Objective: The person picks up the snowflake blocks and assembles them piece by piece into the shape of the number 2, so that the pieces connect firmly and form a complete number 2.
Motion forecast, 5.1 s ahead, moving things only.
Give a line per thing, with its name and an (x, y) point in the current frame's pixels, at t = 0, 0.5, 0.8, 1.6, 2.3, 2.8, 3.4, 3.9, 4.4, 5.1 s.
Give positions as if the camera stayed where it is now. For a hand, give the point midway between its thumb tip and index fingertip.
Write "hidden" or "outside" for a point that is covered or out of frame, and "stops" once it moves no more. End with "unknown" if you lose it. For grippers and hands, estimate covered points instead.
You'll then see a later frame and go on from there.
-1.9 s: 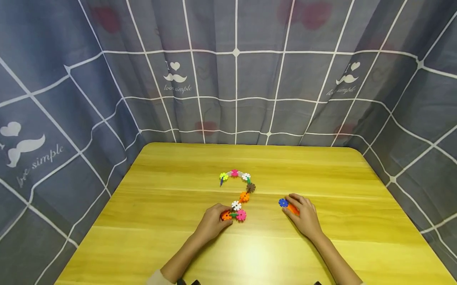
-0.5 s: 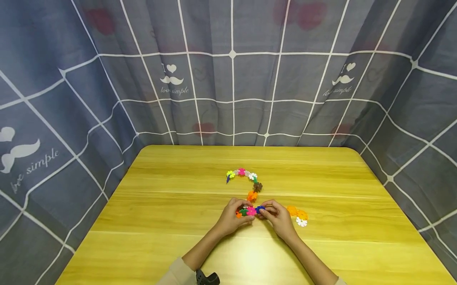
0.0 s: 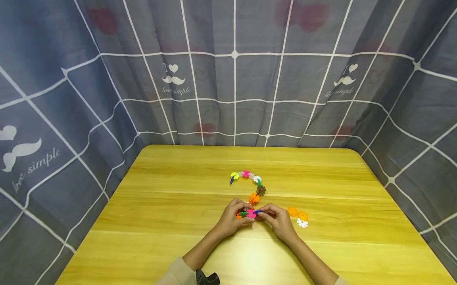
orange snowflake block: (293, 211) (293, 211) (293, 211) (293, 211) (293, 211) (293, 211) (293, 211) (293, 211) (282, 210) (262, 217)
right hand: (259, 216) (258, 217) (257, 218) (260, 215) (259, 217) (258, 218) (257, 216) (294, 213) (281, 211) (263, 216)

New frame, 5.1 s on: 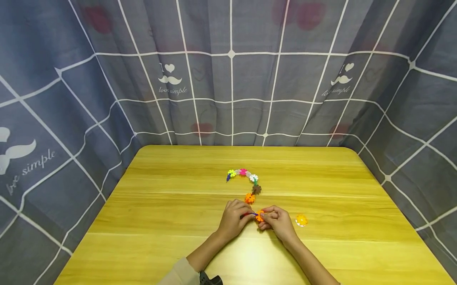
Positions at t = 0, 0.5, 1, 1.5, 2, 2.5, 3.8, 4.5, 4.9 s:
orange snowflake block: (301, 219) (301, 219) (303, 220) (297, 218) (267, 215) (266, 217) stops
white snowflake block: (300, 224) (300, 224) (300, 224) (300, 224) (300, 224) (300, 224) (296, 222) (272, 218) (271, 220)
left hand: (253, 218) (252, 218) (261, 220) (260, 222) (260, 220) (260, 220) (266, 222) stops
right hand: (261, 215) (260, 216) (304, 221) (300, 222) (269, 216) (267, 219) (299, 226) (272, 218) (270, 219)

